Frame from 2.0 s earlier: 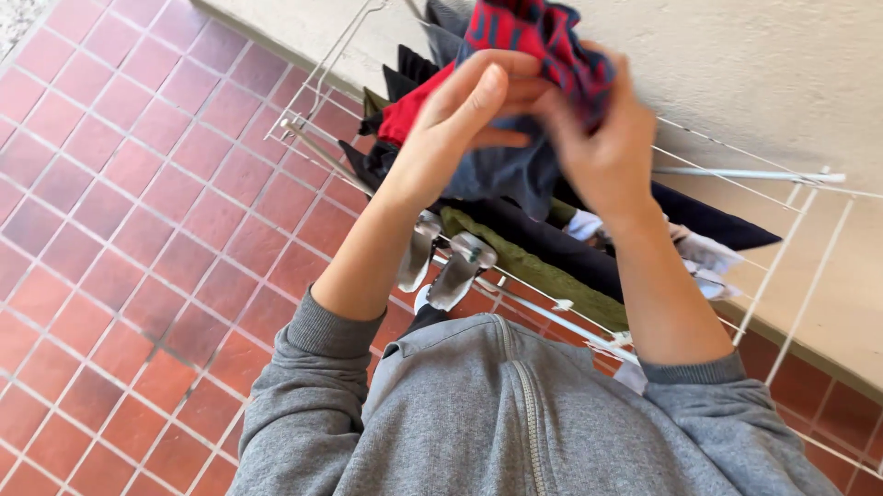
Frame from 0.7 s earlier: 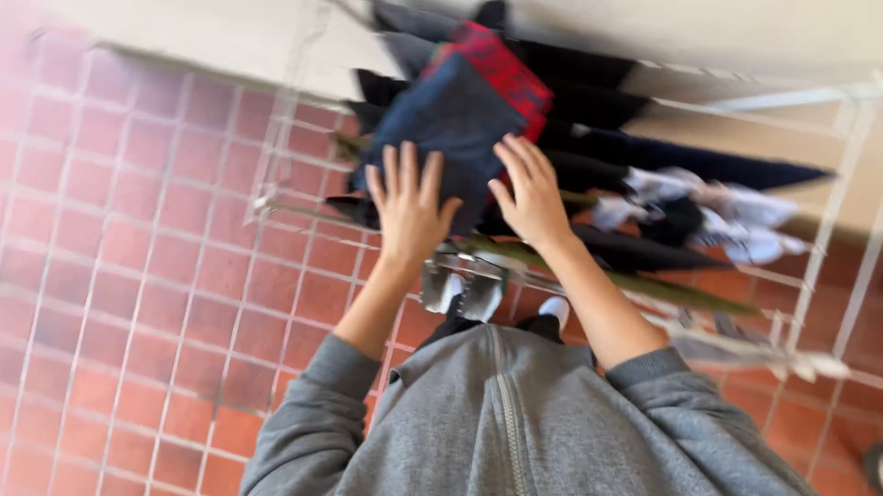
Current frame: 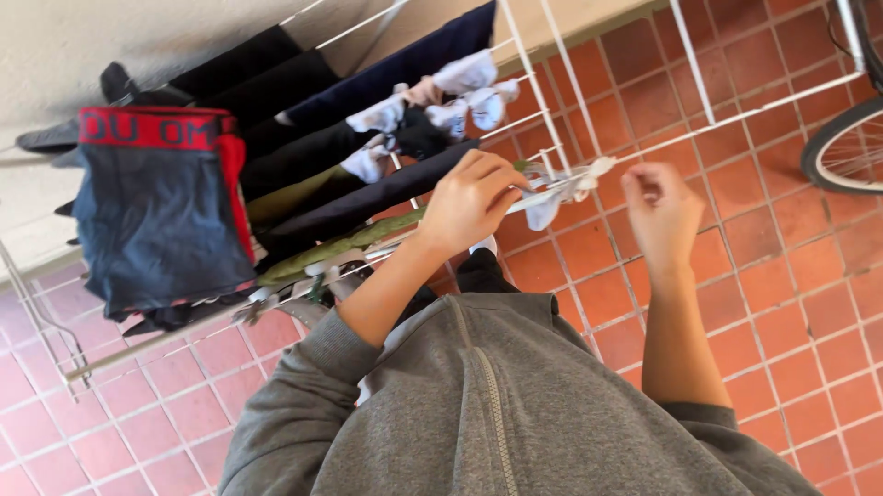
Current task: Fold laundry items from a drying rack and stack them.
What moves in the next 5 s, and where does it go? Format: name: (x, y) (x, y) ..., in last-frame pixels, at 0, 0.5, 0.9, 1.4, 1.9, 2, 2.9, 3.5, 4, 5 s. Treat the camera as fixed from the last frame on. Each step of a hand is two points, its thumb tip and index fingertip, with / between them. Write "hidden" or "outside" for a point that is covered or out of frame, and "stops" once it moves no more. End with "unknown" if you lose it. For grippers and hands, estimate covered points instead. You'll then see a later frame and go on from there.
white shoelaces: (586, 176) (602, 187) (608, 194) (618, 192) (633, 196) (629, 198) (606, 142) (704, 239) (587, 295) (421, 372)
beige underwear: (545, 207) (545, 207) (545, 207) (545, 207) (545, 207) (545, 207) (545, 207) (545, 207) (545, 207) (510, 231)
left hand: (515, 193)/(518, 183) (608, 191)/(600, 173) (593, 182)/(592, 175) (614, 198)/(621, 193) (607, 200)/(604, 195) (605, 195)/(607, 191) outside (694, 214)/(732, 168) (608, 330)/(605, 323) outside/(366, 483)
right hand: (623, 175)/(630, 167) (601, 193)/(602, 170) (619, 195)/(631, 176) (615, 199)/(613, 195) (661, 200)/(650, 206) (660, 200)/(649, 207) (736, 249)/(726, 250) (684, 251)/(678, 235) (567, 231)/(561, 209) (571, 214)/(571, 208)

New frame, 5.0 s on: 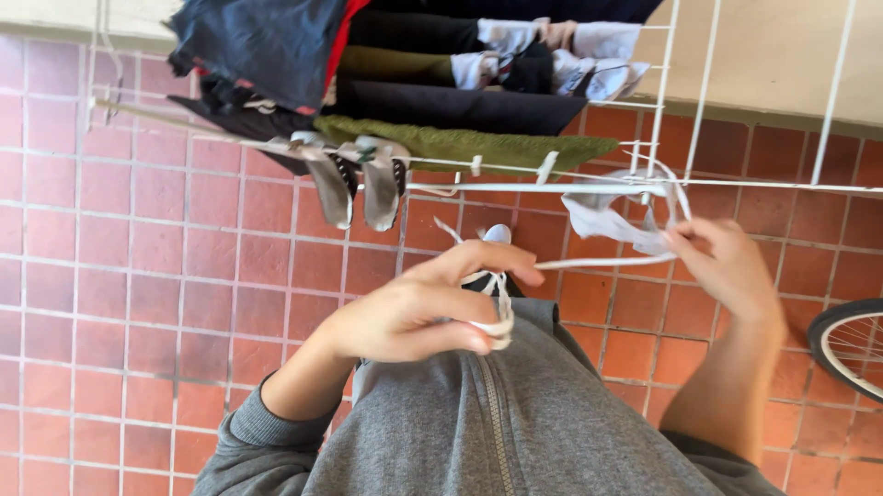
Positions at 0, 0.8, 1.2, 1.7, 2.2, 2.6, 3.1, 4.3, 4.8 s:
white shoelaces: (499, 296) (156, 326) (113, 377) (121, 368) (96, 439) (111, 288) (157, 148) outside outside
beige underwear: (614, 218) (749, 219) (502, 16) outside outside stops
left hand: (496, 352)/(497, 342) outside outside (31, 425)/(95, 407) outside (189, 355)/(108, 361) (163, 214)/(183, 221) outside (275, 3)/outside
right hand: (679, 229)/(678, 224) (796, 200)/(795, 202) outside (207, 102)/(169, 40) (207, 252)/(218, 249) (65, 279)/(115, 278) (97, 19)/(128, 54) outside outside

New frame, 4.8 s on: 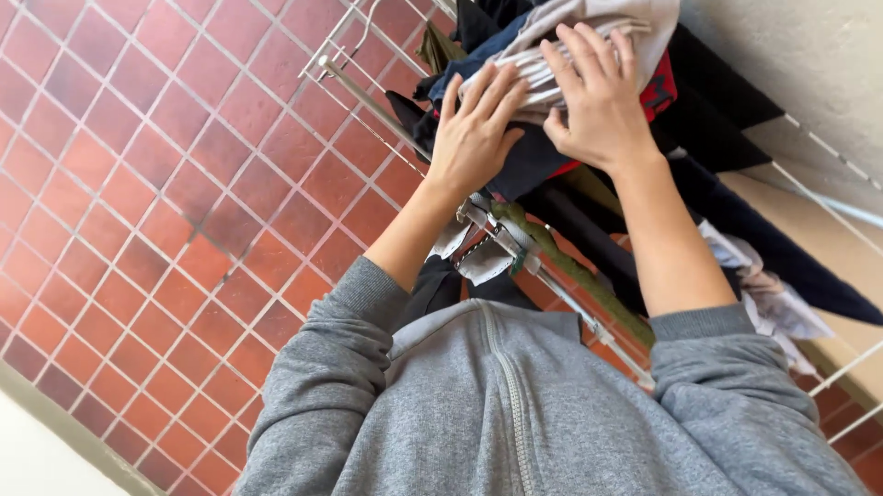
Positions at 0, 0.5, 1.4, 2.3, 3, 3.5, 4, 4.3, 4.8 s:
white shoelaces: (535, 76) (565, 90) stops
white sock with sport lettering: (672, 254) (672, 254) (672, 254) (659, 241) (702, 182) (622, 100) (603, 130) hidden hidden
white socks with dark stripes: (763, 336) (763, 336) (763, 336) (849, 346) (769, 310) (843, 353) (728, 136) (671, 95) (581, 65)
olive green towel: (573, 273) (573, 273) (657, 333) (600, 294) stops
left hand: (518, 136)/(522, 84) (560, 243)/(567, 235) (547, 251)/(554, 247) (675, 233)/(657, 228) (703, 149)/(709, 141) (580, 87)/(584, 51) (581, 124)/(585, 110) (571, 108)/(572, 98) (507, 71)/(502, 51)
right hand: (554, 111)/(546, 51) (735, 354)/(742, 343) (769, 415)/(785, 417) (872, 361)/(875, 359) (764, 311)/(768, 337) (848, 356)/outside (731, 147)/(789, 113) (698, 93)/(753, 43) (609, 55)/(632, 13)

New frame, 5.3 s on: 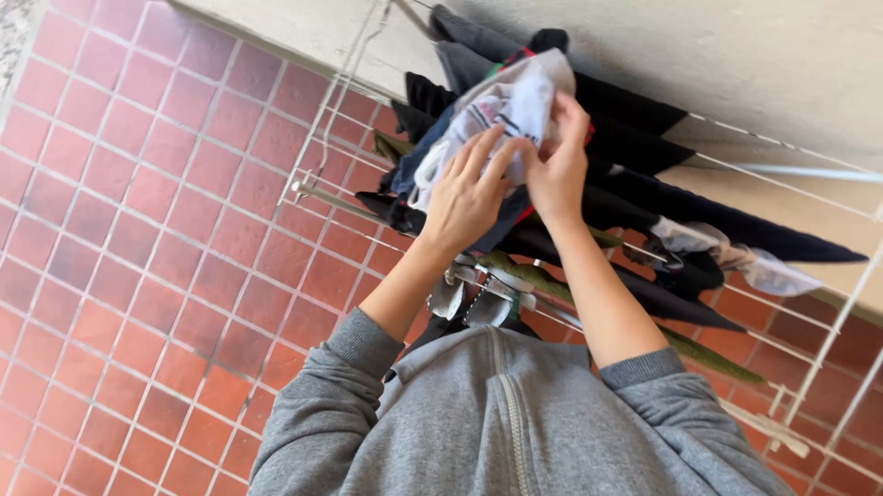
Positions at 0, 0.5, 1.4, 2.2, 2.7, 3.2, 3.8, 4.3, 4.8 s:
white socks with dark stripes: (497, 121) (500, 114) (472, 167) stops
white ankle sock: (679, 237) (679, 237) (695, 248) (722, 169) (498, 133) hidden hidden hidden hidden
plain white ankle sock: (780, 276) (780, 276) (787, 294) (715, 291) (588, 143) (505, 134) (519, 141) (493, 143) (493, 143)
black sock: (691, 273) (691, 273) (691, 273) (685, 287) (555, 81) hidden hidden hidden hidden
pale pink bra: (731, 256) (731, 256) (731, 256) (731, 256) (731, 256) (731, 256) (710, 244) (847, 244) (797, 253)
left hand: (501, 172)/(507, 140) (497, 187)/(498, 133) (680, 233)/(648, 229) (706, 152)/(739, 111) (471, 154)/(462, 121) (535, 194)/(538, 141) (560, 201)/(570, 144) (798, 284)/(832, 244) (798, 217)/(806, 210)
right hand: (519, 134)/(554, 100) (570, 160)/(597, 120) (832, 283)/(833, 285) (740, 268)/(754, 242) (587, 175)/(614, 125) (577, 204)/(597, 170) (756, 245)/(757, 250) (880, 240)/outside outside

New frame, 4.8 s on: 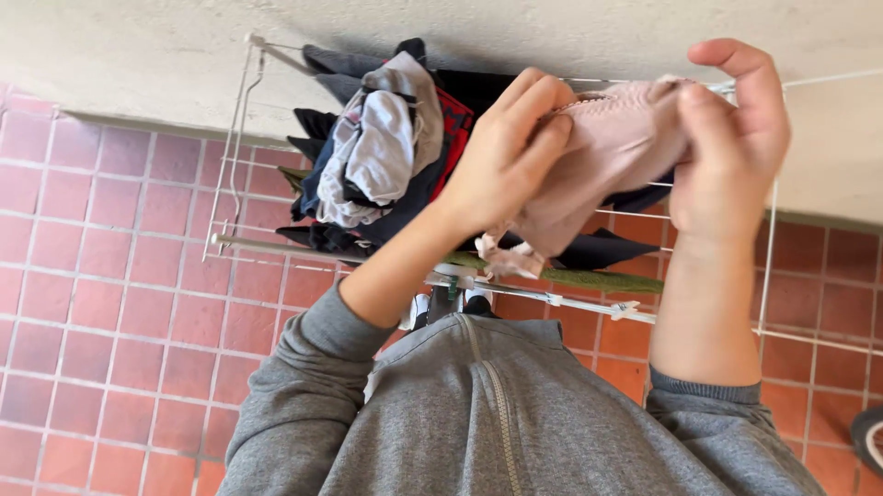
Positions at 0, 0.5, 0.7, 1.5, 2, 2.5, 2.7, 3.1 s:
pale pink bra: (600, 158) (478, 145) (469, 116) (365, 125) (376, 140) (377, 151) stops
dark navy garment: (593, 251) (593, 251) (593, 251) (593, 251) (548, 235) (582, 236) (578, 237) (598, 228)
left hand: (566, 123)/(573, 115) (422, 92)/(420, 67) (414, 148)/(414, 109) (354, 143)/(352, 103) (440, 186)/(435, 154) (473, 242)/(479, 236) (479, 225)/(480, 219) (522, 235)/(528, 202)
right hand: (696, 83)/(711, 58) (523, 147)/(520, 122) (521, 61)/(503, 57) (415, 140)/(423, 118) (637, 237)/(649, 238) (670, 247)/(684, 255) (659, 242)/(674, 249) (672, 228)/(673, 228)

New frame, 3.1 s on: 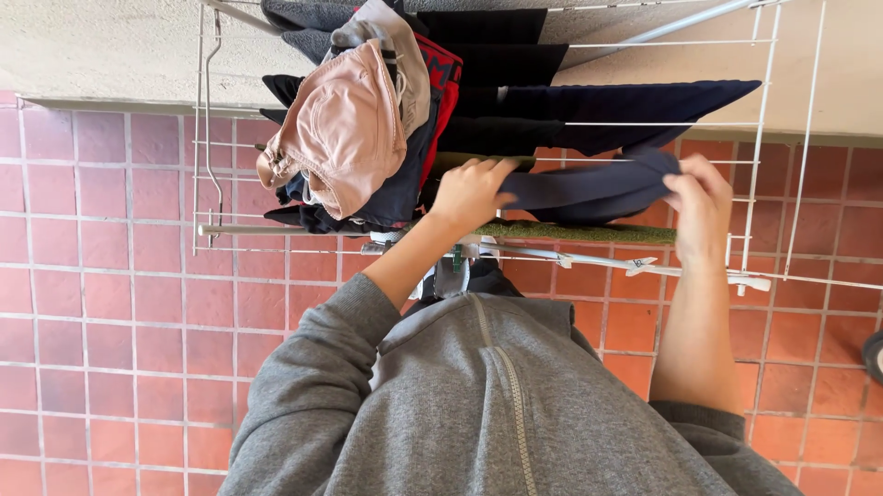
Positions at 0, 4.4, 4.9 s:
dark navy garment: (586, 189) (473, 207) (473, 207)
olive green towel: (573, 233) (728, 134) (700, 85)
left hand: (508, 200)/(511, 165) outside (772, 24)/outside
right hand: (667, 178)/(668, 178) outside unknown

